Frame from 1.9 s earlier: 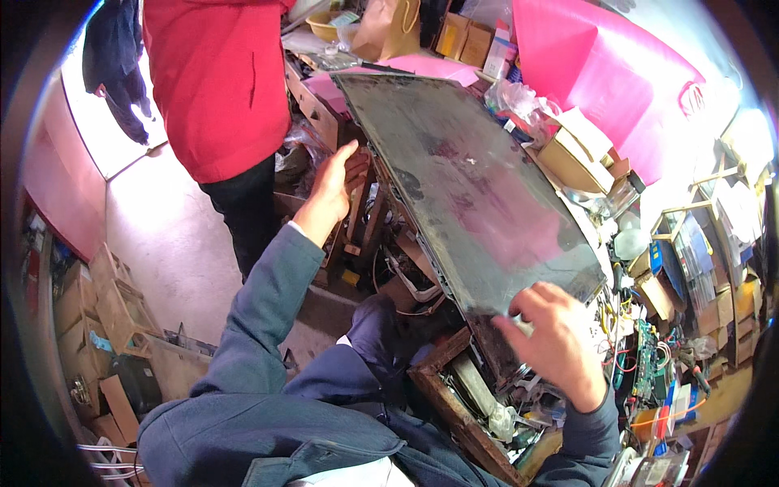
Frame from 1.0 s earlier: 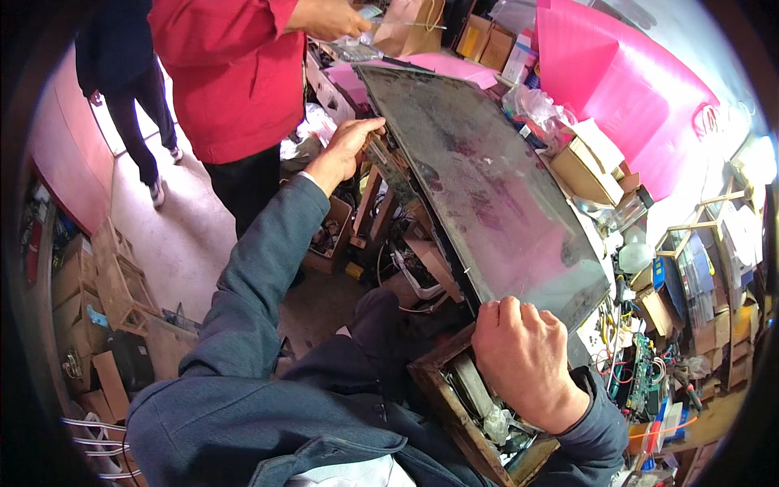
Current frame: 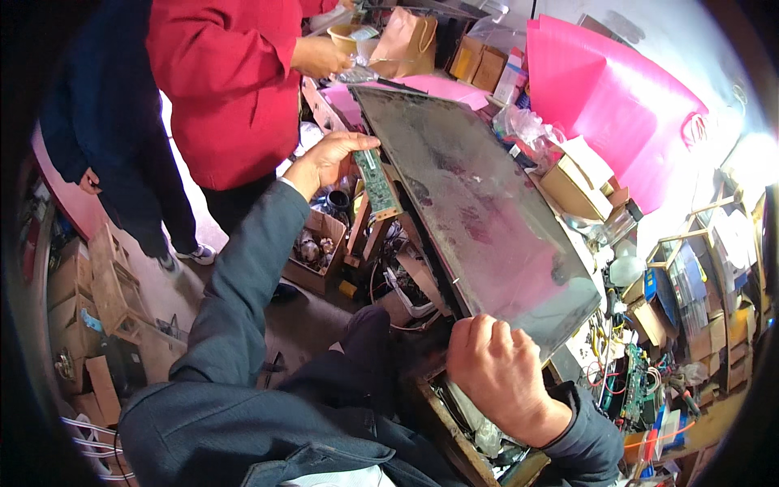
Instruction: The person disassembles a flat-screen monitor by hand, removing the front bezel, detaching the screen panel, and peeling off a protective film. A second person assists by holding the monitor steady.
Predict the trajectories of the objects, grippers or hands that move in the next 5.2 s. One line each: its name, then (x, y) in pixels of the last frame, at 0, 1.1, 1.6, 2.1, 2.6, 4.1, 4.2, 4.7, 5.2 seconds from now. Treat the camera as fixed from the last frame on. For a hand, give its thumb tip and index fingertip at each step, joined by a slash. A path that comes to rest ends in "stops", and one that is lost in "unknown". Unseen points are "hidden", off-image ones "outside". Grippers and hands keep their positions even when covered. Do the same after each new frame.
dark LCD screen panel with green circuit board: (480, 203) (543, 172) (572, 159) (589, 154) (588, 151) (587, 156) (591, 161) (593, 164) (574, 169)
left hand: (372, 140)/(375, 143) (436, 52)/(440, 65) (484, 22)/(485, 29) (492, 173)/(514, 192) (459, 397)/(468, 385) (458, 405)/(475, 393) (458, 405)/(473, 395) (460, 393)/(470, 390) (452, 395)/(460, 393)
right hand: (476, 343)/(481, 341) (618, 269)/(623, 252) (621, 156)/(622, 143) (636, 119)/(645, 109) (633, 101)/(646, 97) (653, 147)/(669, 141) (657, 159)/(674, 153) (677, 197)/(692, 199) (667, 219)/(684, 231)

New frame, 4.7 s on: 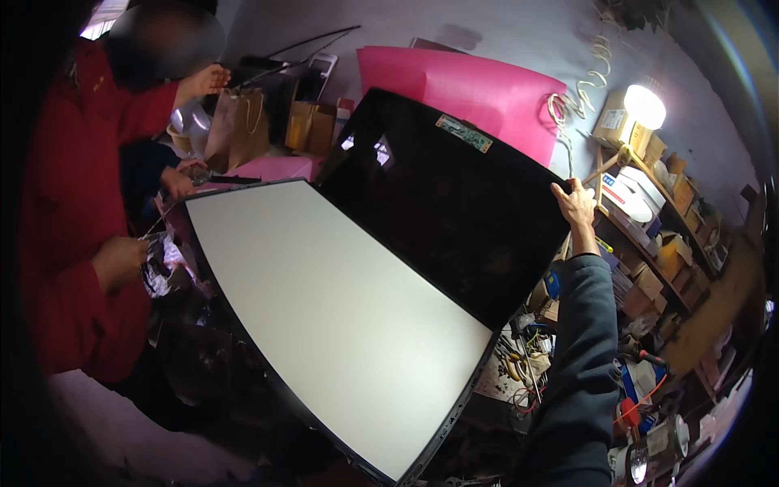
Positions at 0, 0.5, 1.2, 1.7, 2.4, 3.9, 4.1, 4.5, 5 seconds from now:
dark LCD screen panel with green circuit board: (444, 195) (428, 206) (445, 219) (457, 304) stops
long black plastic bezel strip: (253, 356) (253, 356) (253, 356) (253, 356) (253, 356) (253, 356) (253, 356) (270, 366) (272, 368)
left hand: (386, 478)/(396, 469) (381, 480)/(389, 474) outside/(389, 478) outside/(385, 468) (387, 477)/(395, 483) (380, 476)/(391, 458) (376, 475)/(385, 461) (365, 472)/(385, 461) (366, 468)/(384, 454)
right hand: (549, 187)/(567, 181) (547, 210)/(569, 212) (542, 242)/(561, 234) (511, 346)/(525, 350) (473, 412)/(477, 415) outside/(415, 482) stops

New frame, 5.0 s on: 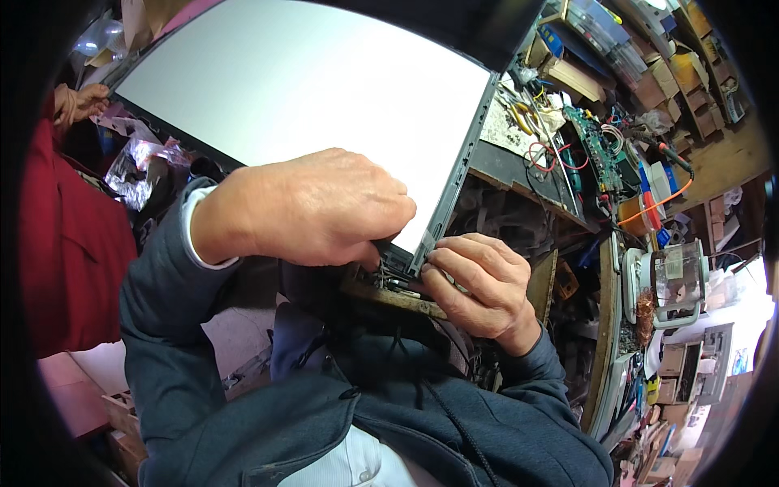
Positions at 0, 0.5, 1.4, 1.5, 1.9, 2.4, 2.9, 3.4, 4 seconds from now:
long black plastic bezel strip: (225, 162) (223, 161) (227, 163) (228, 163) (226, 161) (196, 160) (222, 152) stops
left hand: (367, 256)/(383, 227) (369, 256)/(385, 227) (370, 256)/(378, 229) (370, 257)/(377, 231) (367, 255)/(373, 230) (391, 266)/(387, 239) (379, 273)/(386, 242) stops
right hand: (424, 283)/(427, 270) (432, 281)/(426, 263) (427, 279)/(427, 265) (428, 282)/(429, 266) (428, 276)/(428, 271) (441, 284)/(437, 278) (429, 283)/(423, 264) stops

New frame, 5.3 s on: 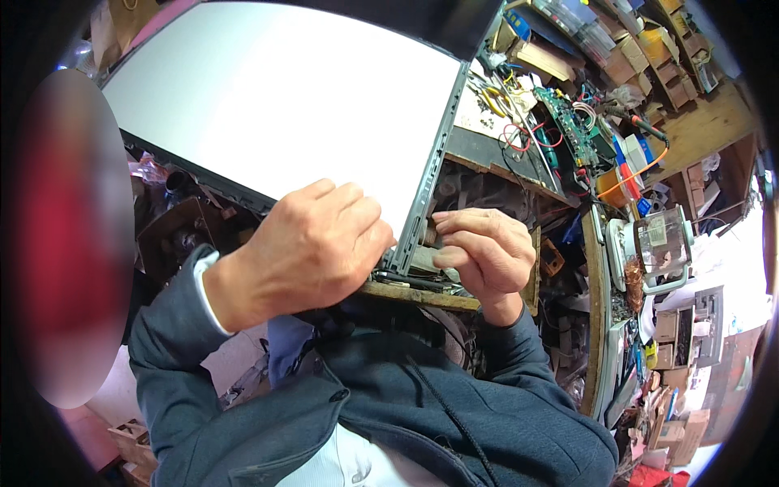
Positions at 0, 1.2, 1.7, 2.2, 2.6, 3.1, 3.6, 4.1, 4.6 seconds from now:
long black plastic bezel strip: (219, 185) (227, 176) (226, 176) (218, 177) (160, 157) (182, 159) (217, 172) (229, 131) (222, 147)
left hand: (377, 256)/(368, 230) (396, 254)/(380, 230) (393, 260)/(384, 229) (379, 260)/(373, 242) (419, 253)/(399, 237) (340, 231)/(331, 215) (193, 160)/(196, 151) (178, 122)/(181, 105) (138, 137)/(146, 102)
right hand: (422, 258)/(444, 236) (432, 229)/(430, 203) (432, 225)/(433, 205) (436, 227)/(435, 206) (440, 227)/(444, 210) (440, 228)/(435, 215) (434, 226)/(431, 216) (433, 228)/(427, 219) (411, 256)/(419, 231)

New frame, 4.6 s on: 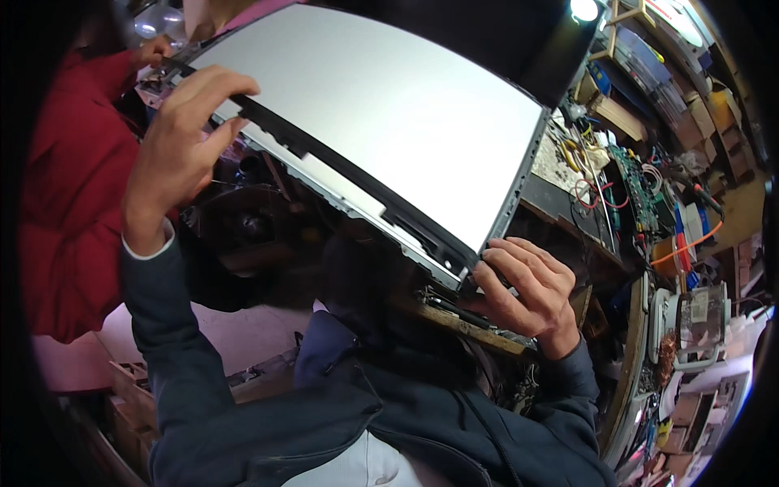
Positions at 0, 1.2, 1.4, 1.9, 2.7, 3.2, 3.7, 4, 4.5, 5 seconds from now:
left hand: (232, 119)/(245, 89) (442, 298)/(431, 289) (430, 292)/(426, 285) (432, 284)/(451, 272) (430, 276)/(451, 270) (431, 276)/(447, 272) (431, 282)/(434, 276) (427, 284)/(433, 279) (414, 279)/(419, 279) (410, 275)/(421, 275)
right hand: (469, 288)/(482, 267) (474, 300)/(478, 286) (474, 300)/(479, 285) (479, 297)/(482, 285) (469, 298)/(478, 283) (467, 296)/(465, 267) (462, 306)/(459, 274) (462, 313)/(461, 278) (445, 292)/(467, 280) (448, 290)/(473, 277)

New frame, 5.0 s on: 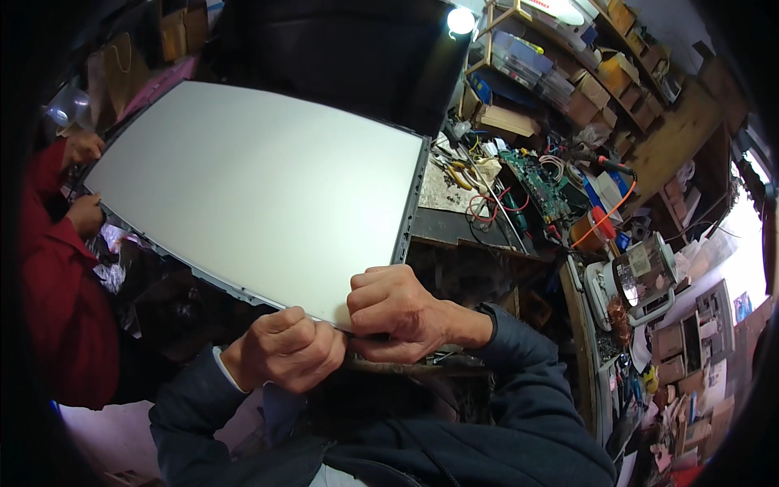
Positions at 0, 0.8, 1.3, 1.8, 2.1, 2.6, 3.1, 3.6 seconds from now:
white diffuser sheet: (268, 191) (215, 191) (221, 183) (229, 207) (272, 208) (272, 203) stops
left hand: (325, 339)/(334, 337) (350, 335)/(350, 331) (348, 330)/(345, 331) (341, 340)/(341, 340) (349, 325)/(348, 319) (365, 324)/(365, 311) (360, 322)/(378, 310) (370, 333)/(365, 322)
right hand: (363, 344)/(381, 327) (390, 335)/(388, 335) (376, 325)/(376, 324) (380, 351)/(388, 329) (393, 334)/(411, 313) (396, 328)/(410, 314) (399, 324)/(410, 310) (400, 330)/(407, 322)

